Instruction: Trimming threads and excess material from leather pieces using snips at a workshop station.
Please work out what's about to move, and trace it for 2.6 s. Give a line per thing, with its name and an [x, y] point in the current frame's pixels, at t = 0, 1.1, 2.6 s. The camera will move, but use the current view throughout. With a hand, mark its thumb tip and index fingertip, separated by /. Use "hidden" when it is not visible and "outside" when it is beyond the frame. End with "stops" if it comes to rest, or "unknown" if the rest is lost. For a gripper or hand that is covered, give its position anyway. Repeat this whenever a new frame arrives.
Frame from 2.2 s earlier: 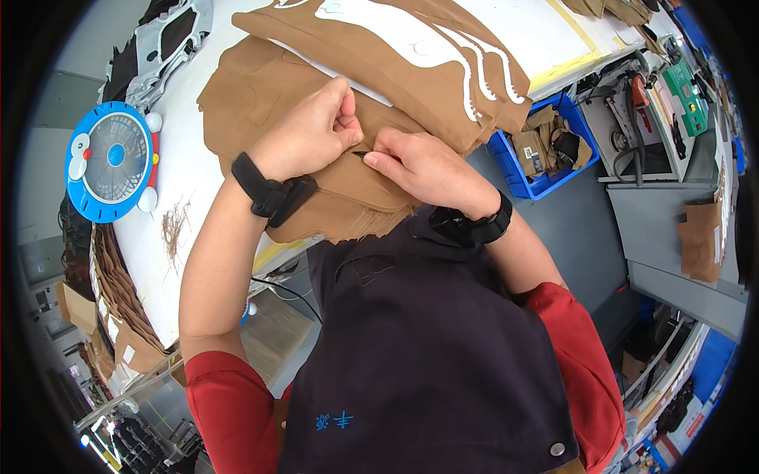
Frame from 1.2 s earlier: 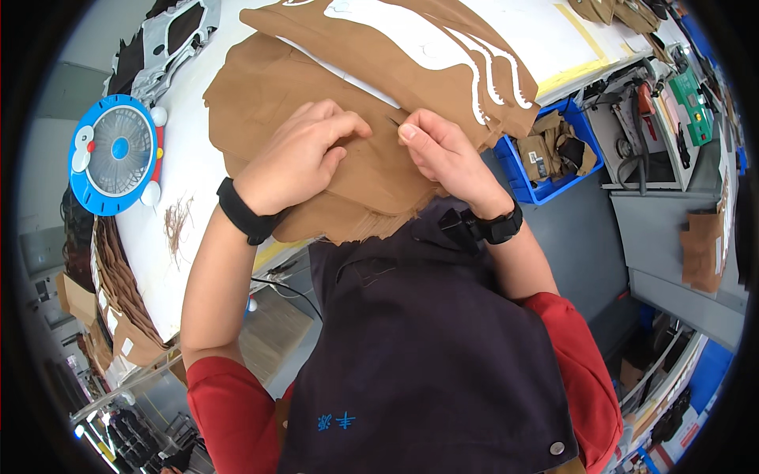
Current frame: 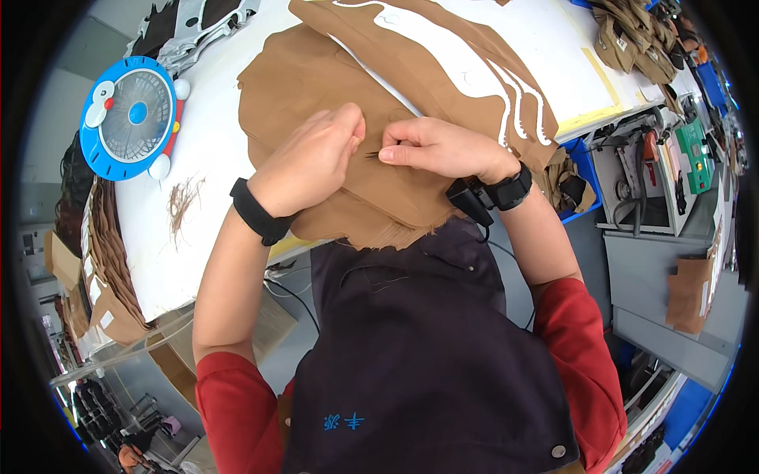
red-handled thread snips: [379, 155] [329, 67] [311, 92]
left hand: [349, 138]/[348, 137] [304, 109]/[295, 104] [280, 88]/[278, 93]
right hand: [379, 155]/[395, 163] [334, 56]/[336, 84] [313, 91]/[319, 105]

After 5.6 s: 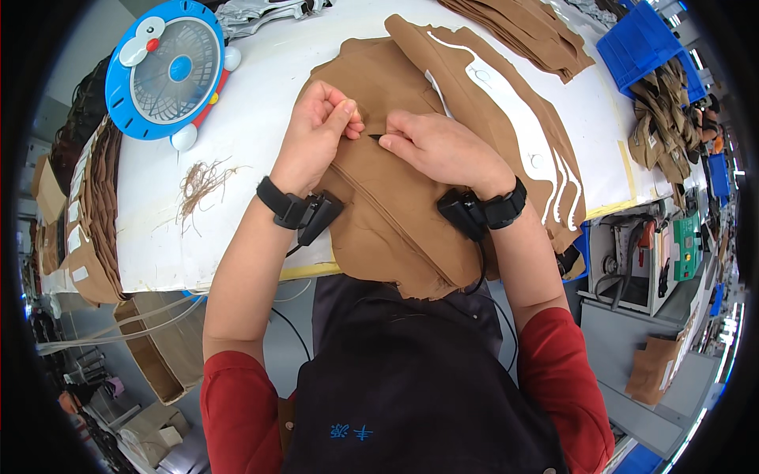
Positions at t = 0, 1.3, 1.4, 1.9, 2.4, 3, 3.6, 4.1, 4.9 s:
red-handled thread snips: [378, 137] [362, 124] [362, 124] [411, 130] [499, 241] [497, 225] [472, 173] [526, 182] [375, 207]
bunch of trimmed brown threads: [357, 117] [344, 104] [344, 103] [273, 108] [241, 169] [241, 169] [241, 169] [241, 169] hidden
left hand: [353, 100]/[349, 105] [331, 93]/[329, 98] [331, 93]/[328, 97] [266, 119]/[263, 112] [334, 202]/[342, 164] [390, 231]/[396, 227] [272, 208]/[266, 215] [337, 223]/[328, 212] [303, 224]/[300, 206]
right hand: [386, 140]/[404, 141] [368, 125]/[384, 127] [368, 125]/[384, 128] [418, 131]/[422, 149] [472, 244]/[486, 234] [481, 220]/[480, 219] [470, 175]/[472, 166] [502, 169]/[501, 169] [359, 216]/[348, 186]

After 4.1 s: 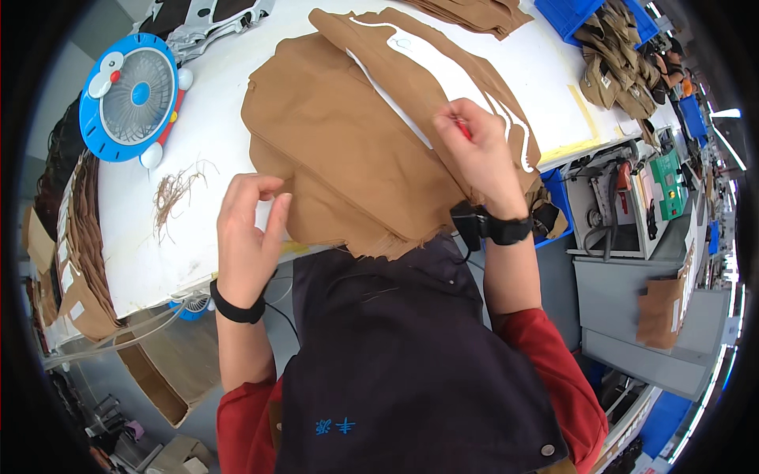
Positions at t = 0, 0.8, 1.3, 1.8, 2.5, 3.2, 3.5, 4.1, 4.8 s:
red-handled thread snips: [463, 128] [316, 176] [392, 182] [404, 188] [437, 181] [467, 170] [448, 162] [448, 170] [449, 177]
left hand: [285, 197]/[276, 189] [259, 208]/[254, 192] [320, 191]/[299, 182] [300, 202]/[291, 201] [259, 215]/[255, 217] [173, 231]/[171, 233] [154, 264]/[152, 261] [147, 243]/[145, 238] [101, 118]/[108, 111]
right hand: [435, 120]/[436, 122] [303, 187]/[290, 163] [371, 185]/[361, 172] [384, 188]/[373, 179] [414, 184]/[403, 175] [450, 173]/[438, 173] [434, 165]/[422, 167] [434, 170]/[423, 172] [432, 178]/[426, 180]

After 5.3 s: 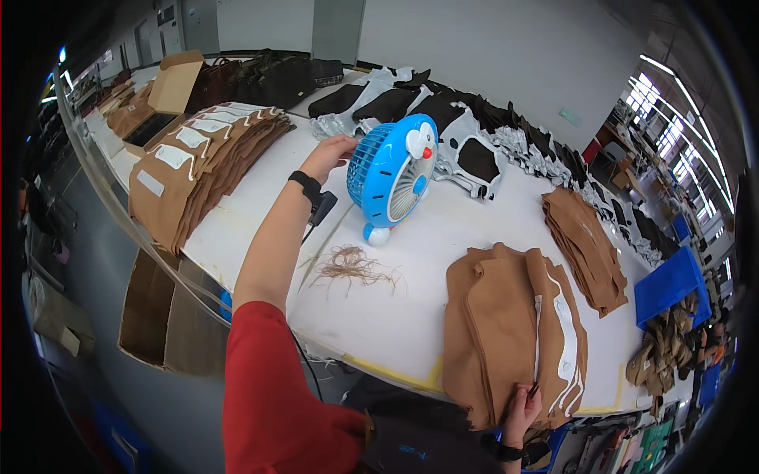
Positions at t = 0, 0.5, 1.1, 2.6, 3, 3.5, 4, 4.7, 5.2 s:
left hand: [354, 141]/[359, 145] [362, 149]/[366, 150] [371, 138]/[375, 138] [346, 142]/[353, 130] [345, 143]/[351, 130] [346, 142]/[350, 130] [341, 138]/[351, 129] [354, 126]/[359, 130] [355, 127]/[358, 134]

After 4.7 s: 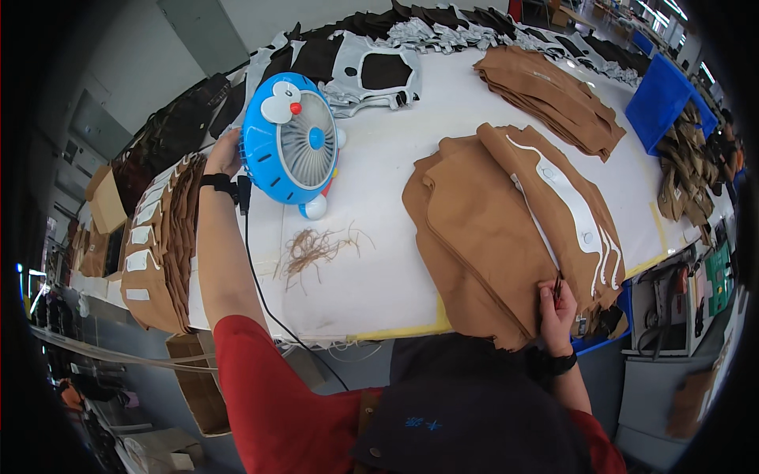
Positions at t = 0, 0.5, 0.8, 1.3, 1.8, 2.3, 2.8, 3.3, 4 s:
red-handled thread snips: [557, 290] [556, 289] [555, 290] [554, 291] [554, 297] [552, 300] [551, 296] [551, 292] [549, 305]
left hand: [244, 126]/[252, 126] [243, 127]/[252, 130] [241, 129]/[251, 131] [238, 133]/[248, 132] [237, 131]/[246, 128] [234, 153]/[223, 143] [260, 166]/[234, 145] [473, 316]/[481, 289] [468, 282]/[475, 273]

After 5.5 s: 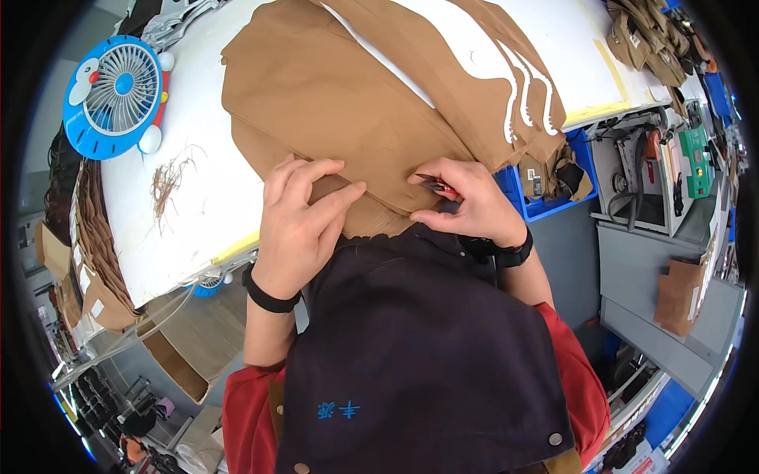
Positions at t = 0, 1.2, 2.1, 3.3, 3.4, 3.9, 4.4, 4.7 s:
red-handled thread snips: [441, 188] [424, 170] [448, 97] [447, 104] [444, 107] [435, 98] [423, 94] [414, 99]
brown leather piece with white backing: [338, 109] [331, 100] [353, 94] [355, 87] [359, 88] [360, 93] [348, 93] [344, 92]
left hand: [339, 201]/[355, 186] [354, 183]/[357, 169] [355, 152]/[362, 128] [368, 127]/[367, 122] [365, 128]/[364, 122] [357, 136]/[361, 127] [347, 142]/[344, 132] [340, 138]/[337, 133]
right hand: [417, 217]/[420, 179] [395, 174]/[392, 160] [439, 103]/[407, 95] [421, 110]/[434, 87] [413, 117]/[427, 89] [406, 119]/[419, 115] [387, 116]/[375, 117] [379, 112]/[366, 112]

